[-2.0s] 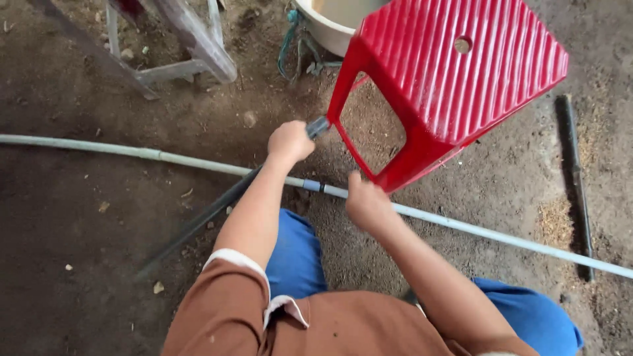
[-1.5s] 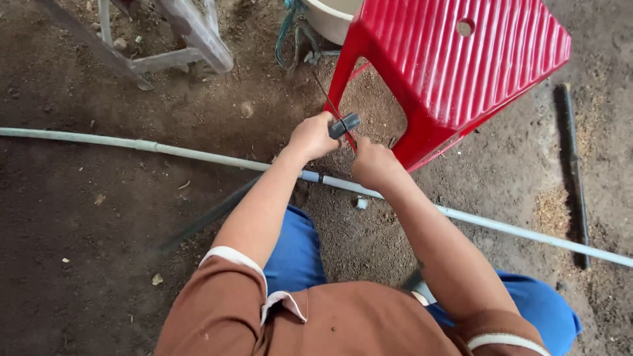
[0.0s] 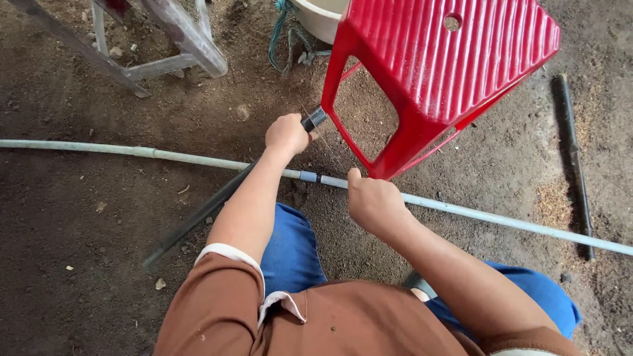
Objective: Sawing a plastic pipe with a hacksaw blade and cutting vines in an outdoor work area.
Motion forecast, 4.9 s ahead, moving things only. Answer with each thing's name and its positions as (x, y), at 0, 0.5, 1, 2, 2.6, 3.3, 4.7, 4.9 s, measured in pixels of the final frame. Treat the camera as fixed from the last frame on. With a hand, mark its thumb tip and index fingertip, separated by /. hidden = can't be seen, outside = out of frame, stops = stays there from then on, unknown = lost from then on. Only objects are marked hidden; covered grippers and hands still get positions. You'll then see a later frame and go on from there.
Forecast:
dark grey plastic pipe: (232, 187) (228, 189) (225, 189) (223, 194) (222, 195) (218, 184) (246, 182) (245, 185)
hacksaw blade with black handle: (328, 147) (325, 152) (329, 152) (328, 146) (325, 148) (329, 138) (335, 122) hidden
left hand: (305, 136)/(305, 131) (300, 140)/(299, 136) (301, 139)/(300, 134) (300, 143)/(298, 137) (293, 138)/(293, 134) (307, 136)/(302, 131) (323, 142)/(321, 138) (322, 141)/(322, 141)
right hand: (361, 191)/(358, 190) (354, 195)/(352, 193) (355, 194)/(354, 192) (361, 188)/(363, 185) (364, 194)/(362, 190) (356, 179)/(354, 176) (353, 161)/(351, 159) (351, 161)/(349, 160)

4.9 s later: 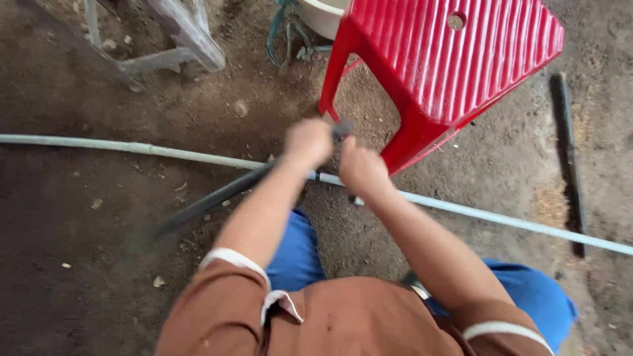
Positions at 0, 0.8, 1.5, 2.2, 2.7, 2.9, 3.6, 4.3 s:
dark grey plastic pipe: (247, 182) (252, 181) (233, 184) (235, 191) (233, 190) (239, 191) (320, 120) (315, 120)
hacksaw blade with black handle: hidden hidden (327, 129) (325, 136) hidden hidden hidden (385, 145)
left hand: (325, 138)/(325, 138) (326, 141)/(327, 142) (313, 140)/(311, 137) (311, 140)/(309, 138) (315, 141)/(314, 136) (317, 142)/(317, 138) (313, 137)/(316, 137) (335, 130)/(320, 131)
right hand: (354, 158)/(352, 157) (353, 156)/(352, 153) (355, 172)/(352, 172) (354, 176)/(352, 177) (355, 171)/(352, 168) (356, 172)/(354, 169) (349, 186)/(350, 177) (416, 210)/(418, 200)

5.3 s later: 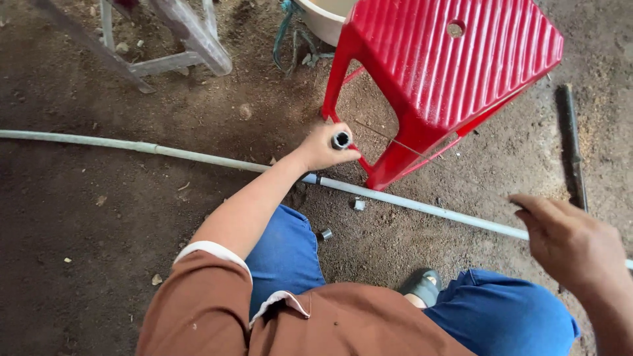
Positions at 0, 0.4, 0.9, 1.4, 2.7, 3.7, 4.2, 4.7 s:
dark grey plastic pipe: (339, 141) (328, 143) (323, 152) (252, 152) (234, 41) (273, 209) (256, 174) (224, 20)
hacksaw blade with black handle: (435, 163) (464, 183) (463, 178) hidden (393, 181) (441, 178) (447, 102) (375, 178)
left hand: (357, 155)/(350, 149) (341, 161)/(326, 158) (325, 174)/(315, 166) (334, 191)/(324, 178) (319, 124)/(325, 122) (322, 238)/(316, 214) (331, 169)/(327, 156) (333, 70)/(310, 87)
right hand: (520, 214)/(512, 198) (583, 230)/(566, 197) (569, 176)/(619, 224) unknown

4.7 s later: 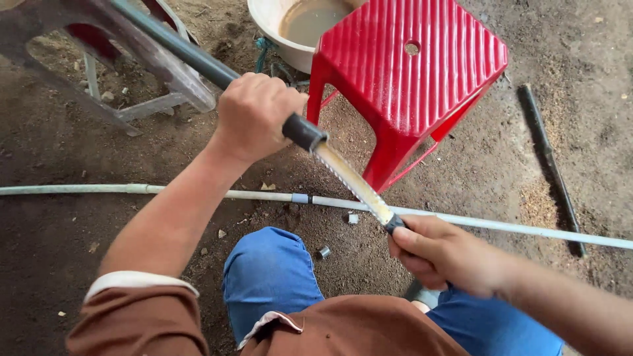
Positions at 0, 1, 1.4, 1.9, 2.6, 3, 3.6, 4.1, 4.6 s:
dark grey plastic pipe: (203, 62) (271, 199) (269, 218) (290, 197) (200, 64) (212, 125) (302, 216) (278, 235) (268, 227)
hacksaw blade with black handle: (358, 187) (399, 153) (396, 158) (400, 131) (371, 194) (386, 162) (401, 224) (403, 231) (401, 202)
left hand: (306, 95)/(287, 111) (321, 214)/(315, 203) (320, 236)/(311, 222) (331, 178)/(328, 169) (318, 113)/(310, 118) (322, 153)/(305, 149) (306, 250)/(298, 235) (314, 272)/(306, 257) (302, 256)/(304, 238)
right hand: (395, 232)/(401, 251) (448, 88)/(454, 112) (430, 118)/(441, 98) (452, 74)/(473, 83) (410, 218)/(406, 252) (424, 178)/(419, 182) (429, 214)/(435, 208) (439, 213)/(434, 198) (433, 183)/(432, 172)

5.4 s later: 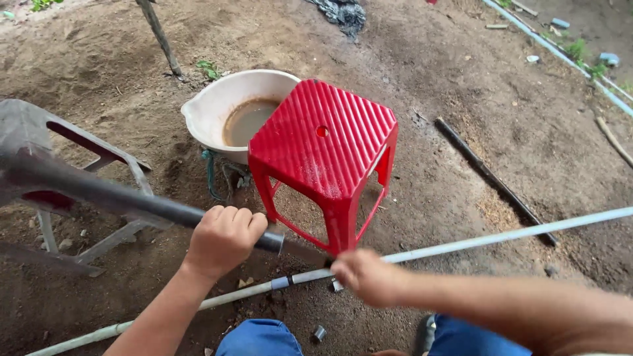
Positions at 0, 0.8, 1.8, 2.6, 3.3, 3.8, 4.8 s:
dark grey plastic pipe: (143, 203) (202, 275) (274, 227) (291, 232) (280, 202) (280, 208) (316, 258)
hacksaw blade with black handle: (309, 253) (472, 94) (378, 154) (364, 159) (352, 173) (335, 190) (352, 136)
left hand: (259, 213)/(251, 224) (231, 236)/(237, 251) (269, 218)/(287, 226) (293, 225)/(295, 242) (303, 195)/(296, 197) (299, 197)/(293, 197) (339, 208)/(328, 196)
right hand: (333, 266)/(342, 283) (486, 160)/(491, 173) (388, 215)/(381, 219) (378, 223)/(381, 230) (386, 232)/(384, 240) (378, 242)/(373, 247) (385, 206)/(367, 200)

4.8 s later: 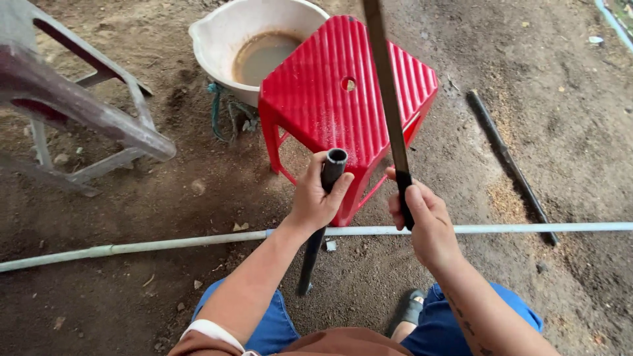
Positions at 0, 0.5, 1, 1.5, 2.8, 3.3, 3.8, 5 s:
dark grey plastic pipe: (319, 225) (330, 180) (330, 179) (328, 184) (327, 196) (320, 199) (322, 199) (339, 205)
hacksaw blade with black handle: (389, 99) (301, 113) (292, 111) (294, 109) (308, 128) (332, 107) (344, 97) (289, 129)
left hand: (355, 178)/(344, 162) (348, 179)/(325, 155) (351, 189)/(326, 157) (340, 187)/(331, 161) (346, 194)/(341, 194) (341, 192)/(337, 193) (345, 192)/(340, 195) (360, 207)/(346, 204)
right hand: (408, 186)/(388, 176) (345, 213)/(351, 174) (338, 208)/(346, 159) (337, 208)/(341, 155) (358, 207)/(340, 174) (396, 213)/(362, 176) (388, 208)/(359, 192) (342, 210)/(359, 202)

